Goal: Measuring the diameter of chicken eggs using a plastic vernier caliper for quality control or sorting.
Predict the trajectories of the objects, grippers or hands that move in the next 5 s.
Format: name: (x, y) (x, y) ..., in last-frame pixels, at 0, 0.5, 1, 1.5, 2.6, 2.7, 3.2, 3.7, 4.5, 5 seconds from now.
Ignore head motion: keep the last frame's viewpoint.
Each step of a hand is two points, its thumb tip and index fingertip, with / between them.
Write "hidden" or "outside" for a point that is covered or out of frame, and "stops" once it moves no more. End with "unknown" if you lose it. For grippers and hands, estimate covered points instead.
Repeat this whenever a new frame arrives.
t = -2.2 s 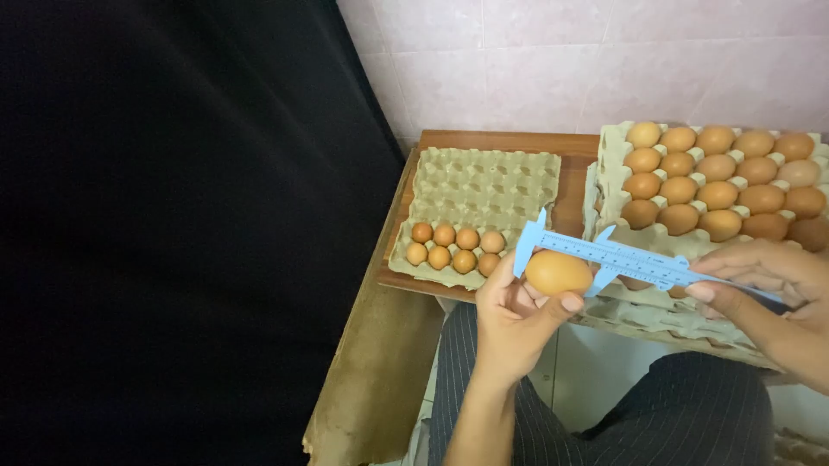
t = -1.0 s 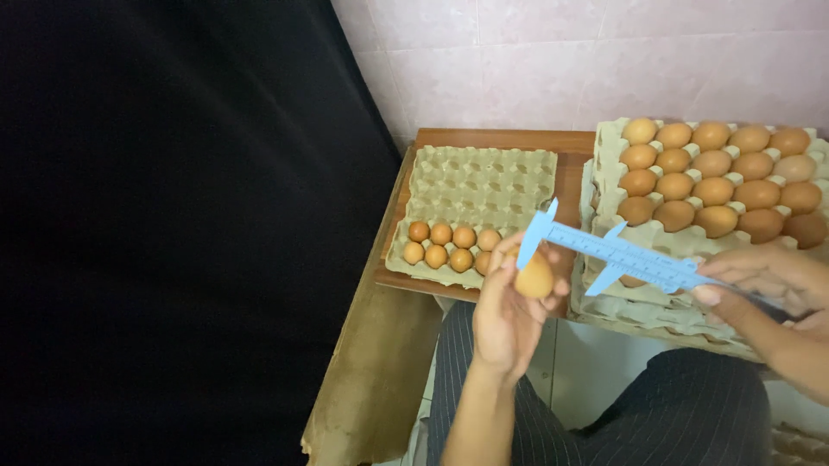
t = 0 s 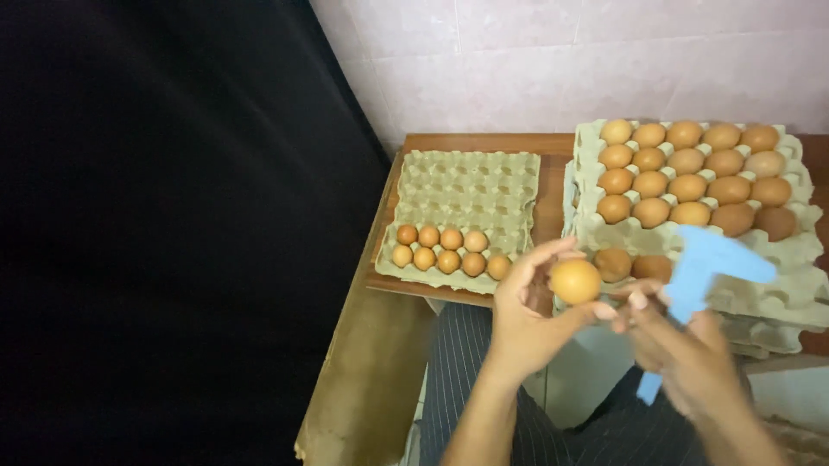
light blue plastic vernier caliper: (690, 285) (694, 320) outside (681, 291) (669, 401) (671, 386) (647, 284) (617, 202) (581, 188) (585, 186)
light brown egg: (575, 281) (645, 323) (771, 313) (708, 270) stops
brown egg: (614, 207) (614, 207) (614, 207) (614, 207) (606, 211) (607, 209) (552, 139) (514, 121) (521, 134) (530, 131)
left hand: (608, 311)/(573, 241) (636, 331)/(642, 305) (610, 312)/(604, 277) (588, 299)/(585, 279) (600, 227)/(611, 209) (600, 219)/(614, 195) (532, 131)/(556, 109) (491, 125)/(511, 90) (530, 168)/(519, 110) (537, 167)/(521, 102)
right hand: (633, 296)/(624, 300) (647, 327)/(633, 325) (756, 332)/(768, 303) (705, 318)/(693, 262) (673, 427)/(681, 415) (675, 413)/(678, 397) (649, 329)/(663, 273) (624, 252)/(633, 200) (591, 236)/(605, 230) (601, 249)/(608, 222)

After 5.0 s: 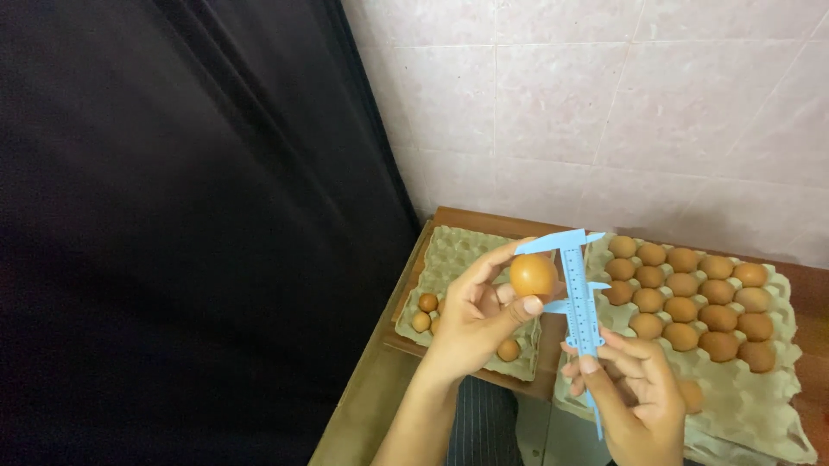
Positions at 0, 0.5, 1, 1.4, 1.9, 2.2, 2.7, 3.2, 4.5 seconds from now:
light blue plastic vernier caliper: (582, 304) (587, 304) (584, 297) (590, 289) (592, 289) (596, 285) (605, 293) (608, 299) (606, 303)
brown egg: (534, 276) (540, 284) (533, 292) (528, 288) (529, 289) (532, 290) (542, 304) (546, 312) (545, 314)
left hand: (536, 302)/(532, 243) (546, 311)/(535, 258) (543, 317)/(528, 260) (539, 310)/(517, 256) (542, 309)/(519, 259) (530, 311)/(520, 260) (544, 325)/(528, 281) (552, 335)/(531, 292) (551, 337)/(536, 285)
right hand: (589, 363)/(598, 339) (611, 362)/(627, 328) (624, 355)/(626, 338) (640, 346)/(637, 322) (645, 337)/(640, 309) (654, 327)/(651, 303) (671, 328)/(661, 310) (688, 328)/(668, 314) (687, 333)/(668, 312)

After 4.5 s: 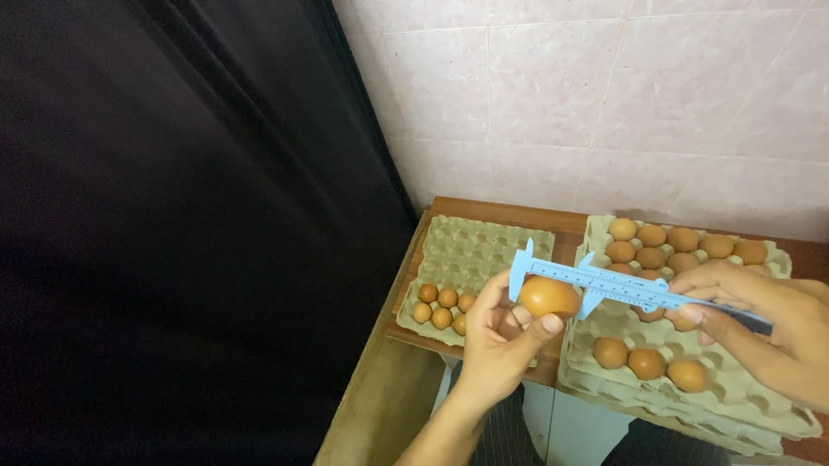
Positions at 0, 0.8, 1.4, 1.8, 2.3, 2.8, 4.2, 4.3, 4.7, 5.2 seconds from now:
light blue plastic vernier caliper: (609, 285) (607, 285) (607, 281) (604, 282) (614, 277) (624, 280) (585, 249) stops
brown egg: (549, 298) (546, 299) (541, 298) (541, 301) (542, 303) (552, 306) (515, 274) stops
left hand: (556, 320)/(539, 269) (551, 319)/(537, 268) (549, 322)/(534, 266) (547, 326)/(532, 270) (548, 336)/(524, 267) (561, 342)/(532, 262) (513, 298)/(510, 242) (511, 296)/(508, 244) (511, 296)/(510, 250) (517, 300)/(507, 247)
right hand: (692, 311)/(672, 291) (687, 310)/(669, 291) (692, 305)/(670, 287) (693, 308)/(673, 292) (709, 312)/(687, 284) (718, 321)/(691, 289) (664, 272)/(650, 248) (663, 274)/(650, 251) stops

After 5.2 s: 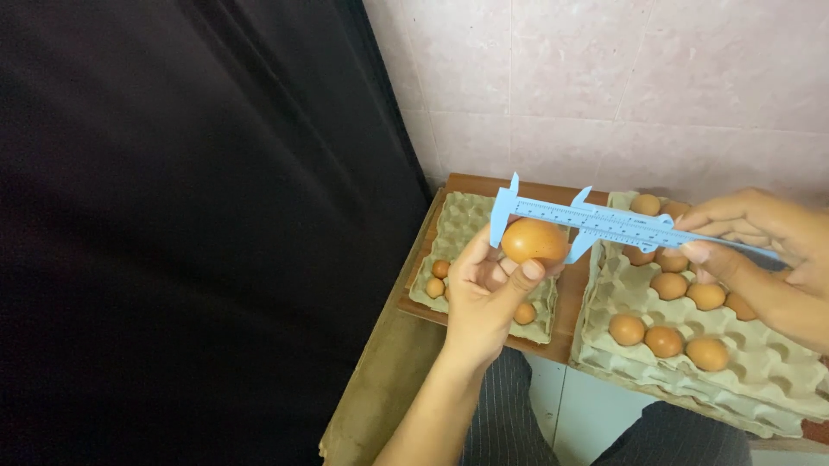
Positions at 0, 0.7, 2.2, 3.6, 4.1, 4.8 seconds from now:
light blue plastic vernier caliper: (606, 223) (617, 211) (589, 233) (566, 240) (567, 239) (562, 222)
brown egg: (535, 242) (527, 237) (526, 254) (504, 251) (503, 255) (497, 247)
left hand: (536, 267)/(526, 215) (511, 250)/(520, 202) (541, 287)/(512, 223) (502, 256)/(513, 240) (487, 254)/(517, 231) (507, 266)/(507, 238)
right hand: (690, 250)/(676, 227) (698, 244)/(694, 222) (685, 251)/(650, 226) (655, 279)/(627, 246) (644, 285)/(620, 249) (652, 241)/(618, 215)

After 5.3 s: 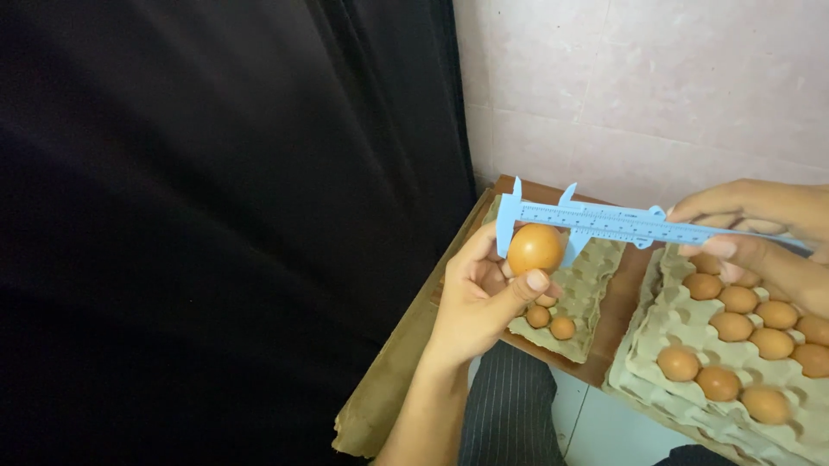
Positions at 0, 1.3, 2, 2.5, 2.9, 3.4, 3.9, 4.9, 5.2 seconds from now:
light blue plastic vernier caliper: (601, 221) (603, 226) (602, 227) (604, 229) (605, 232) (604, 233) (608, 238) (606, 244) (611, 245)
brown egg: (535, 250) (536, 250) (535, 252) (536, 254) (536, 254) (537, 254) (543, 256) (547, 259) (552, 263)
left hand: (545, 275)/(539, 233) (536, 271)/(546, 234) (531, 268)/(543, 233) (533, 273)/(545, 237) (536, 273)/(546, 240) (541, 276)/(547, 242) (558, 282)/(553, 246) (556, 284)/(554, 242) (560, 290)/(559, 248)
right hand: (703, 237)/(664, 221) (709, 247)/(670, 227) (710, 247)/(669, 230) (715, 248)/(673, 226) (713, 253)/(670, 236) (714, 263)/(674, 240) (722, 266)/(679, 246) (720, 275)/(693, 279) (720, 272)/(679, 252)

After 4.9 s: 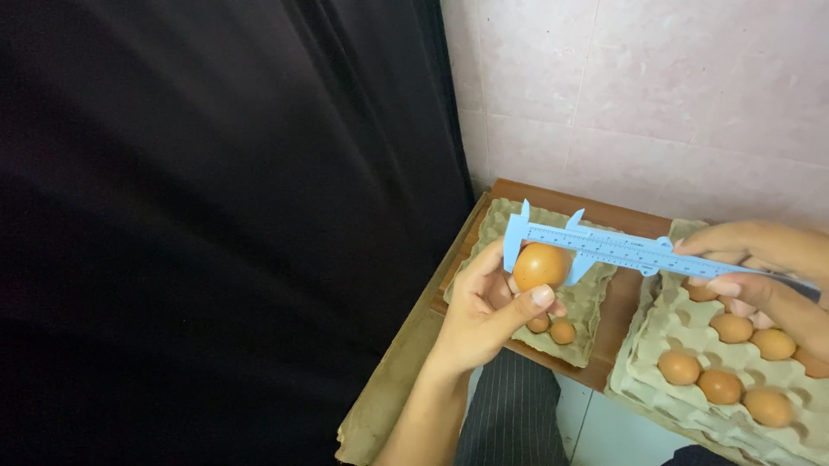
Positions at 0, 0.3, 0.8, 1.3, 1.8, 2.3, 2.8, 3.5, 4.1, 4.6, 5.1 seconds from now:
light blue plastic vernier caliper: (604, 246) (608, 249) (612, 251) (615, 251) (616, 251) (614, 254) (644, 245) (615, 289) stops
brown egg: (540, 268) (545, 272) (550, 276) (554, 279) (554, 281) (551, 279) (544, 278) (555, 299) stops
left hand: (550, 293)/(547, 250) (554, 299)/(552, 256) (559, 303)/(556, 261) (562, 306)/(560, 266) (564, 310)/(560, 268) (551, 300)/(555, 264) (537, 305)/(535, 235) (543, 323)/(547, 252) (543, 321)/(558, 267) stops
right hand: (719, 275)/(693, 279) (717, 274)/(675, 254) (719, 271)/(681, 254) (726, 270)/(685, 253) (731, 270)/(686, 253) (733, 276)/(688, 252) (748, 306)/(723, 266) (711, 338)/(680, 304) stops

